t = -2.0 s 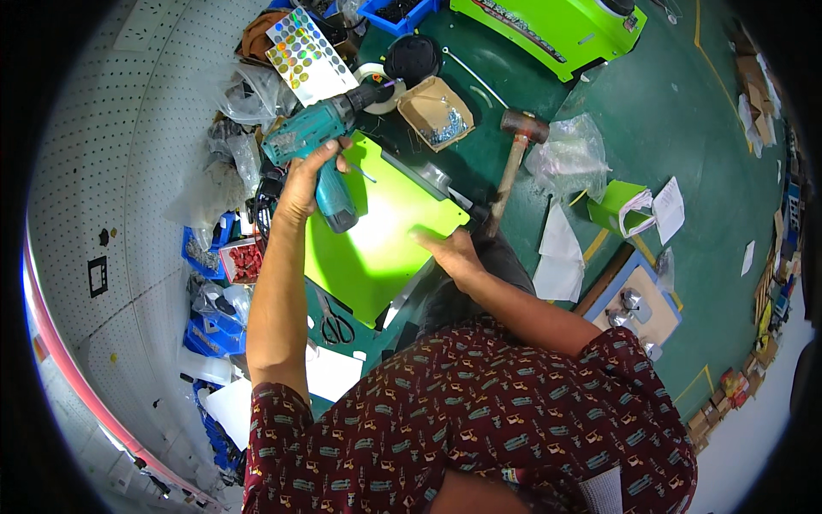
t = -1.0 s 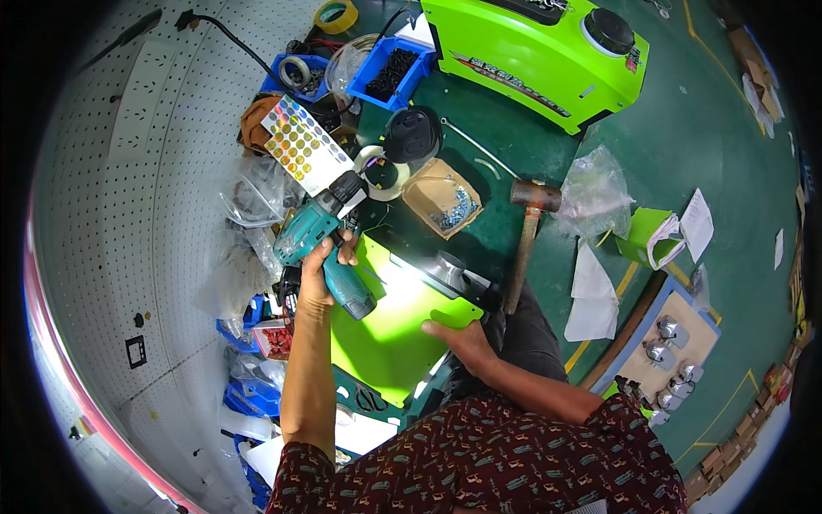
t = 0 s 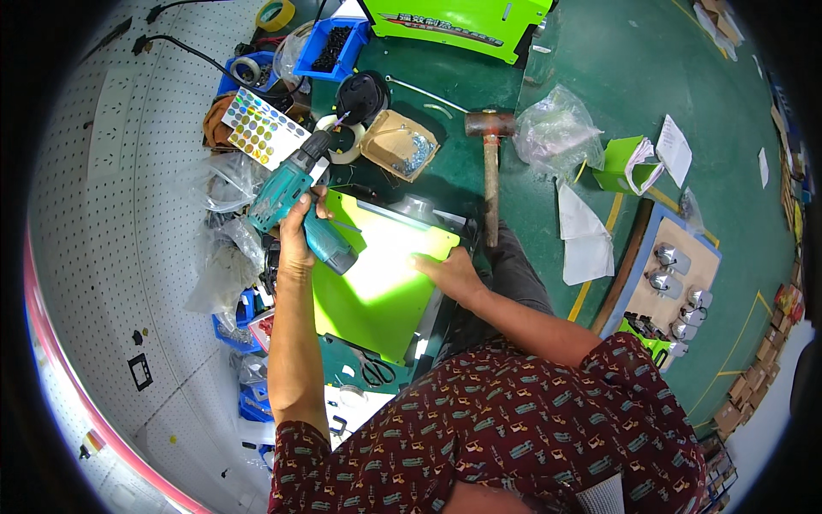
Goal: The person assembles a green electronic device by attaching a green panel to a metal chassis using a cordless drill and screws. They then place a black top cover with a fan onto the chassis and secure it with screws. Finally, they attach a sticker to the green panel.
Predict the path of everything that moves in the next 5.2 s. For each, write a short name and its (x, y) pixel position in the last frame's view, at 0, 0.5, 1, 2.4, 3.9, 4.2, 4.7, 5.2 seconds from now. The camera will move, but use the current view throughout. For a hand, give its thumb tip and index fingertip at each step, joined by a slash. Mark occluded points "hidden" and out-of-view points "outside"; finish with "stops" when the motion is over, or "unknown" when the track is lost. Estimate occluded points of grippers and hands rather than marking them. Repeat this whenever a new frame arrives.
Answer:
teal cordless drill: (286, 190) (291, 189) (298, 184) (350, 271) (397, 276) (409, 274) (429, 305) (431, 366)
green-paneled device: (376, 274) (379, 272) (379, 273) (373, 261) (371, 252) (353, 252) (365, 269) (365, 269)
left hand: (307, 196)/(320, 190) (311, 196)/(323, 191) (323, 193)/(329, 183) (369, 302)/(367, 283) (406, 310)/(399, 289) (421, 309)/(410, 289) (454, 335)/(433, 306) (464, 378)/(454, 368)
right hand: (414, 262)/(416, 258) (422, 246)/(417, 244) (426, 247)/(419, 247) (423, 252)/(421, 252) (411, 249)/(408, 245) (415, 247)/(417, 246) (417, 161)/(421, 159) (408, 158)/(411, 156)

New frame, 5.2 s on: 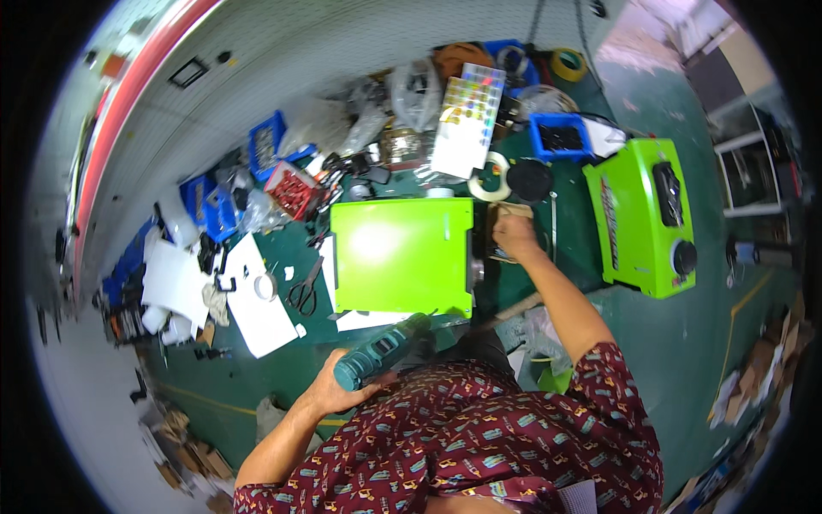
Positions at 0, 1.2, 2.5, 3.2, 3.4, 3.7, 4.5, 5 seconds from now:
teal cordless drill: (378, 353) (340, 371) (349, 350) (335, 357) (343, 352) (346, 350) (369, 340) (391, 319)
left hand: (388, 382)/(387, 370) (339, 386)/(338, 374) (336, 362)/(340, 338) (340, 368)/(343, 349) (341, 370)/(342, 347) (351, 368)/(349, 350) (378, 368)/(367, 353) (401, 346)/(391, 334)
right hand: (496, 234)/(498, 234) (412, 322)/(411, 317) (359, 355)/(366, 315) (326, 374)/(332, 338) (332, 369)/(345, 335) (342, 367)/(351, 337) (496, 240)/(497, 235) (501, 237)/(499, 235)

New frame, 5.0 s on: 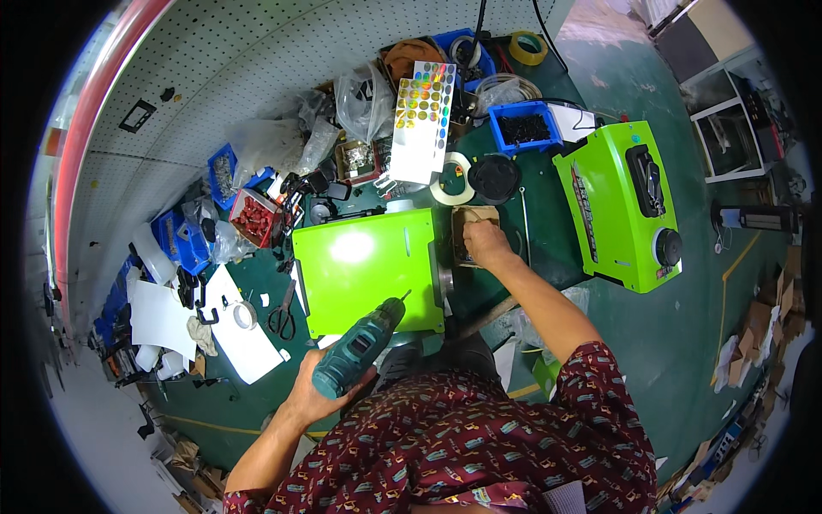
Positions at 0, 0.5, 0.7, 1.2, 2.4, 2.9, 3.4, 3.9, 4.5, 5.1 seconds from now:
teal cordless drill: (357, 350) (361, 334) (365, 328) (356, 326) (367, 245) (373, 239) (372, 228) (365, 312) (292, 360) (262, 362)
small silver screw: hidden (454, 246) (434, 264) (426, 262) hidden hidden hidden hidden hidden hidden
small silver screw: hidden hidden hidden hidden hidden hidden hidden hidden (357, 299) (305, 320)
left hand: (371, 376)/(359, 363) (379, 361)/(371, 348) (381, 356)/(376, 339) (367, 344)/(359, 336) (364, 275)/(360, 259) (363, 290)/(375, 231) (377, 274)/(377, 250) (377, 341)/(373, 322) (306, 379)/(306, 368) (273, 380)/(279, 365)
right hand: (471, 239)/(469, 238) (462, 240)/(458, 238) (444, 257)/(437, 259) (436, 252)/(432, 261) (420, 239)/(414, 237) (361, 243)/(389, 207) (383, 231)/(390, 198) (461, 229)/(459, 225) (363, 289)/(358, 286) (311, 314)/(308, 310)

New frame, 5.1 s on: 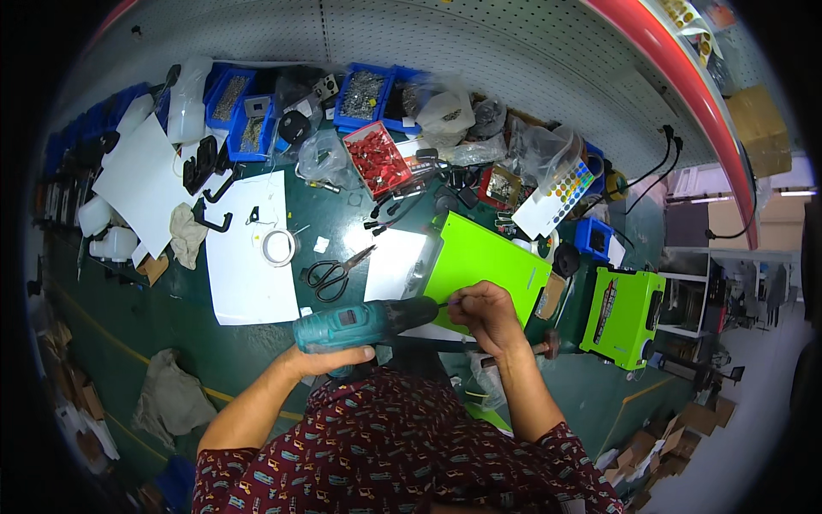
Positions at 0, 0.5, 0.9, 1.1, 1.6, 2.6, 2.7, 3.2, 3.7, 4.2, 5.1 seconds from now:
teal cordless drill: (356, 325) (378, 313) (360, 284) (350, 283) (352, 261) (385, 240) (401, 226) (418, 211) (412, 206) (437, 208) (289, 288)
small silver screw: (451, 303) (465, 281) (453, 228) (440, 231) (436, 231) hidden hidden hidden hidden hidden hidden
left hand: (375, 353)/(377, 336) (397, 341)/(397, 316) (383, 309)/(393, 299) (373, 309)/(378, 299) (374, 285)/(375, 271) (393, 268)/(393, 252) (404, 252)/(400, 235) (416, 240)/(418, 210) (419, 237)/(420, 211) (432, 246)/(424, 232) (286, 276)/(272, 257)
right hand: (465, 301)/(462, 296) (479, 275)/(476, 277) (465, 218)/(457, 214) (437, 217)/(436, 216) (420, 215)/(425, 219) (416, 205)/(423, 217) (415, 206)/(422, 215) (423, 202)/(421, 214) (405, 210)/(403, 203) (416, 199)/(421, 209) (375, 300)/(380, 315)

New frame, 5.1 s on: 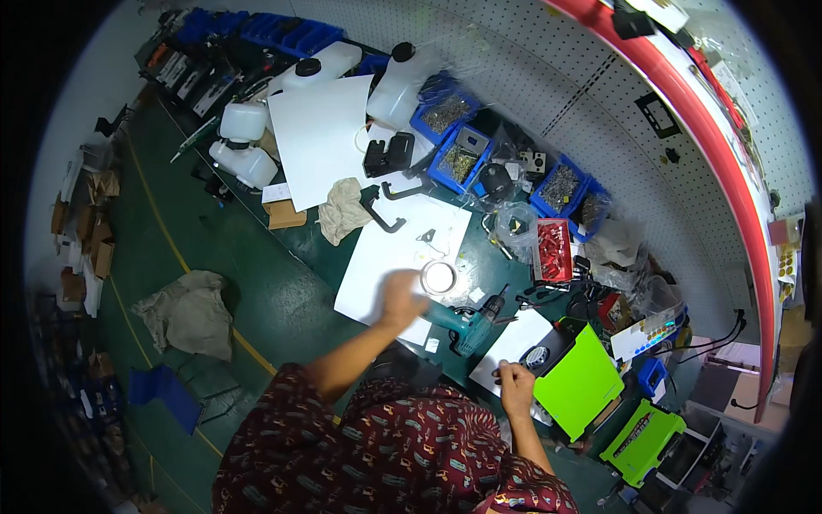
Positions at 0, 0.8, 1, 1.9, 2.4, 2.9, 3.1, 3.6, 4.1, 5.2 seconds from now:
white sticker backing sheet: (321, 136) (321, 136) (321, 136) (408, 145) (543, 340) (538, 345) (488, 395) (538, 378) (533, 398) (528, 412)
red and black lettered sticker: hidden hidden hidden (388, 181) (498, 356) (458, 329) (462, 367) (548, 359) (548, 377) (561, 376)
left hand: (421, 299)/(417, 277) (353, 266)/(339, 259) (330, 232)/(309, 218) (392, 234)/(399, 214) (481, 319)/(481, 281) (502, 292)/(507, 285) (489, 351)/(499, 348) (506, 340)/(499, 311) (524, 381)/(528, 370) (543, 403)/(554, 393)
right hand: (502, 361)/(495, 374) (441, 331)/(446, 333) (463, 350)/(467, 353) (431, 278)/(445, 253) (544, 377)/(544, 360) (498, 416)/(497, 404) (532, 431)/(557, 420) (537, 411)/(538, 404) (552, 421)/(567, 418) (570, 402)/(570, 391)

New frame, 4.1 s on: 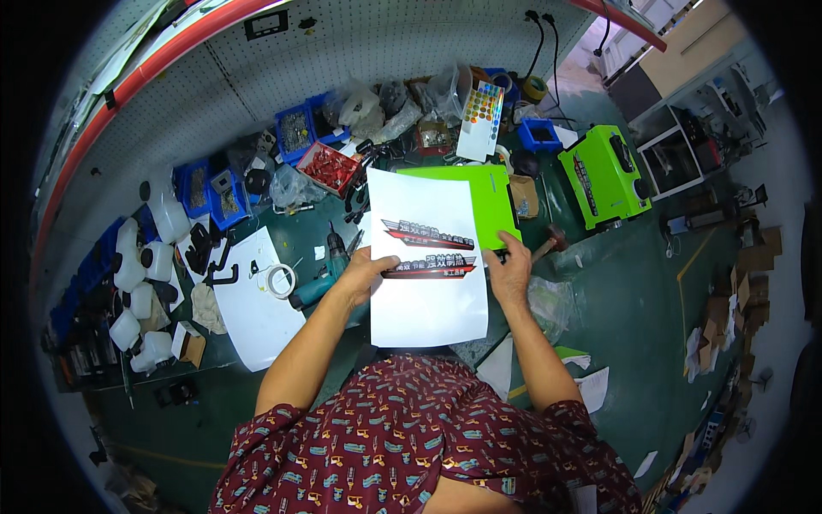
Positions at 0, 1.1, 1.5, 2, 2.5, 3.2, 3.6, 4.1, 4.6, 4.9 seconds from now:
white sticker backing sheet: (426, 260) (395, 273) (374, 234) (326, 245) (365, 208) stops
red and black lettered sticker: (428, 234) (390, 222) (454, 202) (473, 226) (444, 228) (472, 246) (452, 230) stops
left hand: (402, 258)/(402, 249) (396, 253)/(401, 237) (328, 252)/(318, 233) (366, 252)/(343, 226) (426, 232)/(432, 238) (441, 255)/(435, 258) (427, 226)/(419, 227) (424, 226)/(414, 225) (405, 230)/(390, 229) (388, 238)/(383, 247)
right hand: (479, 256)/(489, 239) (414, 227)/(407, 221) (488, 195)/(479, 196) (490, 236)/(480, 238) (465, 259)/(463, 250) (501, 231)/(498, 228) (495, 227)/(498, 224) (494, 229)/(506, 217) (520, 223)/(528, 217) (516, 215)/(512, 222)

